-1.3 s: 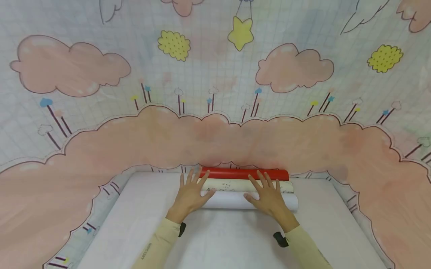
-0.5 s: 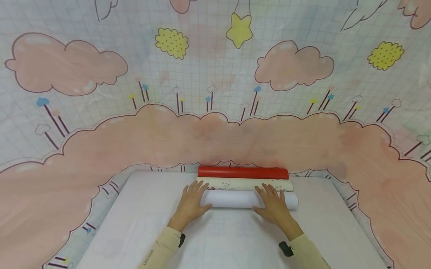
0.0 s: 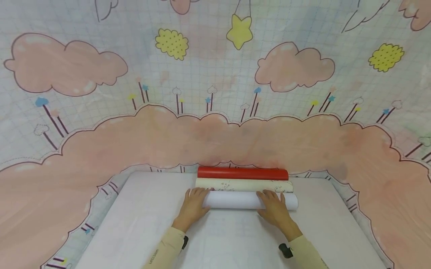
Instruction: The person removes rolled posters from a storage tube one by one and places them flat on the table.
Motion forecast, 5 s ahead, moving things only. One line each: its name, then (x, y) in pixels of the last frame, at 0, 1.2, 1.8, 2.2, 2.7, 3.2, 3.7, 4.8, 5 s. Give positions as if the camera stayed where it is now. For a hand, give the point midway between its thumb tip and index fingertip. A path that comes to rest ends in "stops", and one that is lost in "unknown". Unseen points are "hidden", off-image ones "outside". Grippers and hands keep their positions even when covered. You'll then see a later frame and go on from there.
white paper tube: (244, 200) (247, 205) (254, 214) (259, 219) (260, 220) (260, 218) stops
left hand: (205, 199) (202, 202) (208, 212) (212, 217) (212, 216) (200, 211) (199, 217) (202, 220) (202, 219)
right hand: (253, 202) (255, 204) (266, 214) unknown

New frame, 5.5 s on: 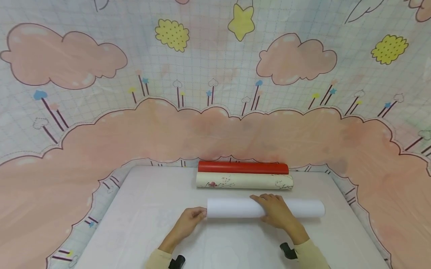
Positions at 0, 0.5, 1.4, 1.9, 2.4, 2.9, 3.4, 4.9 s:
white paper tube: (265, 208) (266, 209) (268, 211) (269, 212) (269, 212) (269, 212) (272, 211) (279, 205)
poster with two group photos: hidden hidden hidden hidden hidden hidden (210, 206) (200, 201)
left hand: (205, 212) (205, 214) (206, 220) (206, 220) (207, 220) (206, 217) (202, 213) (181, 199)
right hand: (251, 208) (252, 209) (254, 211) (254, 211) (255, 211) (255, 212) (257, 210) (263, 205)

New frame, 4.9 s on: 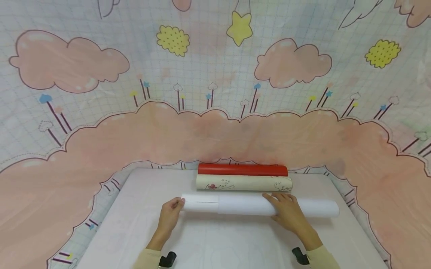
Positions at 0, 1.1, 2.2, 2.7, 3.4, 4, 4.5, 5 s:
white paper tube: (278, 205) (288, 206) (289, 207) (284, 202) (289, 202) (303, 204) stops
poster with two group photos: (201, 203) (209, 203) (173, 188) (184, 186) (187, 188) (187, 188) (188, 189) (190, 190)
left hand: (181, 201) (154, 200) (125, 196) (136, 193) (139, 193) stops
right hand: (262, 206) (272, 206) (272, 207) (268, 202) (273, 202) (287, 203) (288, 201) (291, 200)

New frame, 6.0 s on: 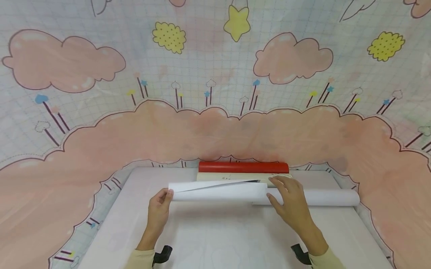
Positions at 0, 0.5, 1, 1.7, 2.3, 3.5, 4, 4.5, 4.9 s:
poster with two group photos: (218, 191) (228, 192) (234, 196) (235, 200) (224, 205) (221, 197) (224, 200) (227, 197) (227, 198)
left hand: (170, 190) (182, 192) (188, 195) (187, 197) (184, 190) (193, 201) (195, 201) (195, 207) (194, 207)
right hand: (264, 188) (246, 188) (249, 190) (257, 188) (253, 190) (250, 199) stops

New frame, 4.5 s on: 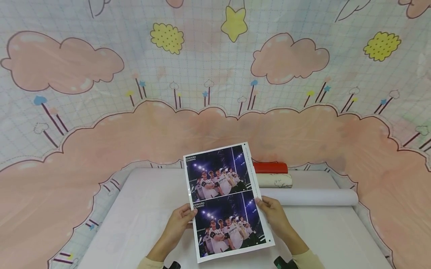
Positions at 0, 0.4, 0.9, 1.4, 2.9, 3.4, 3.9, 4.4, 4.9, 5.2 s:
poster with two group photos: (226, 197) (226, 198) (223, 203) (206, 204) (161, 202) (153, 202) (150, 202) (150, 201) (148, 200) (145, 199)
left hand: (194, 207) (193, 207) (190, 211) (173, 210) (129, 207) (122, 204) (118, 204) (113, 216) (111, 213) (107, 212)
right hand: (250, 198) (250, 198) (247, 203) (230, 209) (186, 209) (176, 207) (172, 208) (172, 207) (167, 217) (164, 214)

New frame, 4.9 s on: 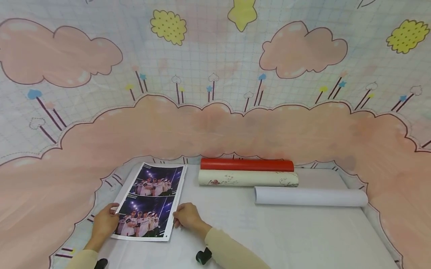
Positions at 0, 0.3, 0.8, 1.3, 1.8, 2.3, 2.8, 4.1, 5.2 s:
left hand: (113, 209) (108, 209) (108, 208) (111, 209) (152, 213) (173, 218) (186, 203) (198, 175) (203, 177)
right hand: (169, 215) (166, 212) (167, 211) (178, 209) (204, 216) (235, 215) (251, 199) (259, 180) (273, 178)

